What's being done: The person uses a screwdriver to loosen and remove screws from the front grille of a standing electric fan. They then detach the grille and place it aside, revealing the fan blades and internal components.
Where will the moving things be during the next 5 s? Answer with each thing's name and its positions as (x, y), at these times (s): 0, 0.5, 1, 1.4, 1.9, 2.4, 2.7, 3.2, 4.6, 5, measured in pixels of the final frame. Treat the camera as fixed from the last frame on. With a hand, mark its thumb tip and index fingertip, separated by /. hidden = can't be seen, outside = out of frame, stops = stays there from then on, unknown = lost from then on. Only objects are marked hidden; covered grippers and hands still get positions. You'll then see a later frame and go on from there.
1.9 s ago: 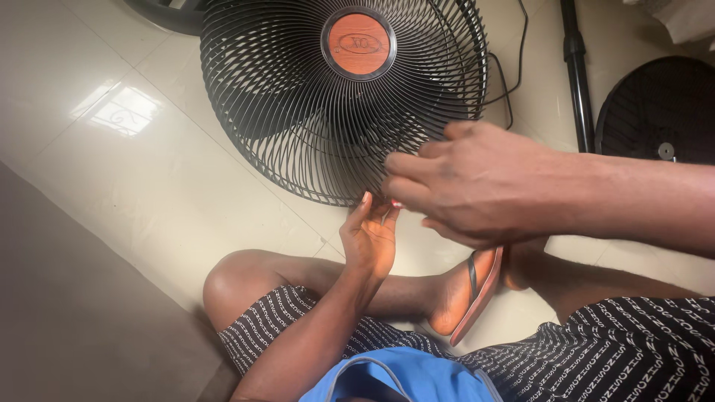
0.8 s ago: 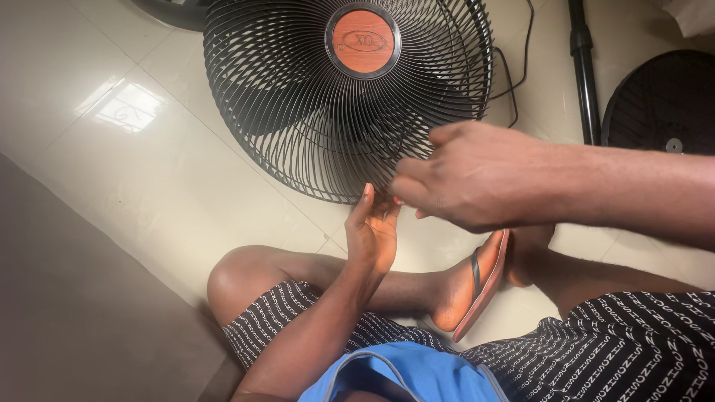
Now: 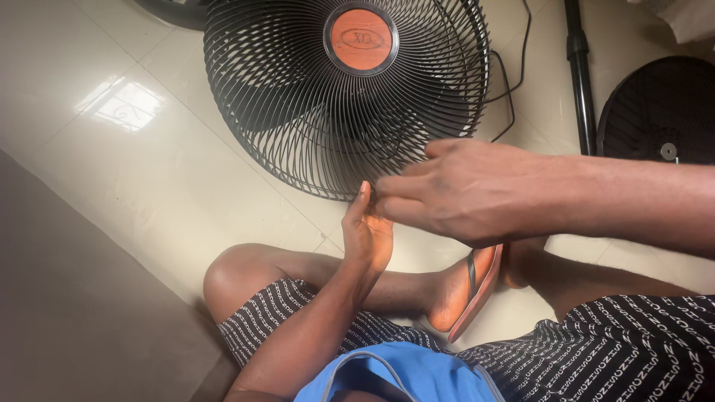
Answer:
right hand: (418, 225)/(405, 204) (411, 225)/(395, 199) (414, 228)/(408, 193) (410, 223)/(415, 183) (405, 225)/(409, 186) (409, 222)/(414, 184) (420, 218)/(415, 193) (416, 219)/(405, 194) (416, 219)/(396, 199) (410, 222)/(405, 192)

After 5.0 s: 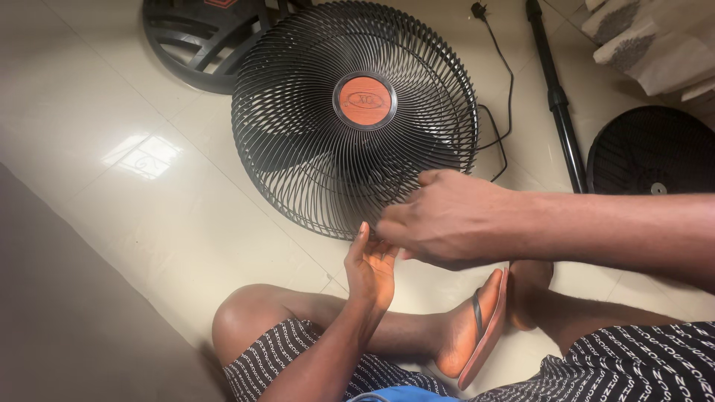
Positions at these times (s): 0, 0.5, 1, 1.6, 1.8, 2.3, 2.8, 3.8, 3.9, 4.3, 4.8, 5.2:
screwdriver with flag-pattern handle: hidden hidden hidden (393, 234) (399, 229) (411, 225) (448, 203) (113, 200) (56, 212) outside hidden hidden
left hand: (363, 226)/(373, 227) (362, 223)/(374, 223) (360, 223)/(374, 224) (364, 222)/(376, 225) (364, 222)/(376, 224) (352, 220)/(376, 220) (360, 202)/(399, 218) outside outside outside unknown
right hand: (404, 257)/(399, 230) (408, 263)/(406, 236) (405, 264)/(405, 234) (395, 255)/(419, 224) (395, 245)/(421, 219) (420, 248)/(447, 224) (480, 219)/(492, 196) (125, 257)/(137, 243) (62, 266)/(88, 251) outside unknown

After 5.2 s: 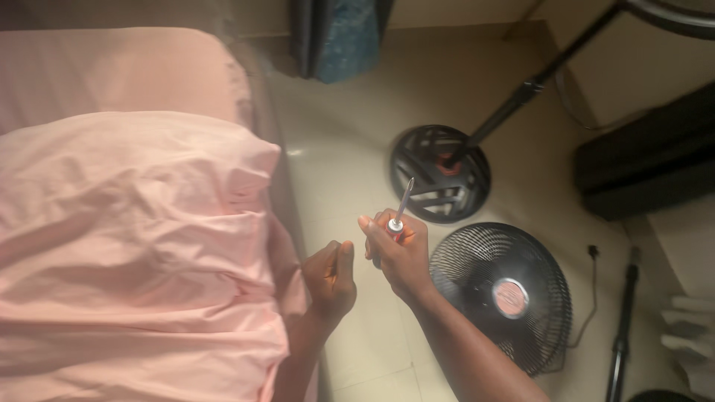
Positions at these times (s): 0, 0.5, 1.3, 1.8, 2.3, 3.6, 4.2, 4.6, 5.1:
screwdriver with flag-pattern handle: (395, 226) (553, 318) outside outside outside outside outside outside outside
round metal washer: outside outside outside outside outside outside outside outside (543, 369)
left hand: (347, 245)/(338, 270) (470, 296)/(450, 300) outside outside (613, 389)/(603, 393) (598, 396)/(605, 384) outside/(604, 389) (593, 396)/(589, 388) (583, 362)/(581, 355)
right hand: (366, 219)/(378, 242) (528, 306)/(535, 329) outside outside outside outside outside outside outside

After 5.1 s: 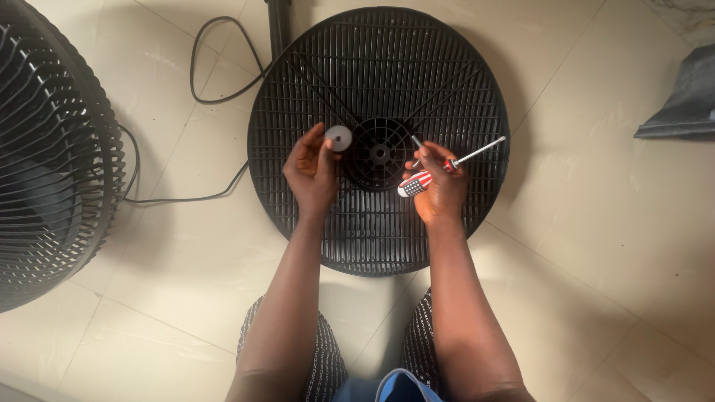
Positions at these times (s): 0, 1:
screwdriver with flag-pattern handle: (442, 170) (523, 172)
round metal washer: (337, 138) (248, 145)
L-shaped metal bolt: (418, 145) (506, 154)
left hand: (330, 140)/(323, 126) (234, 135)/(245, 135)
right hand: (421, 150)/(425, 145) (509, 154)/(514, 151)

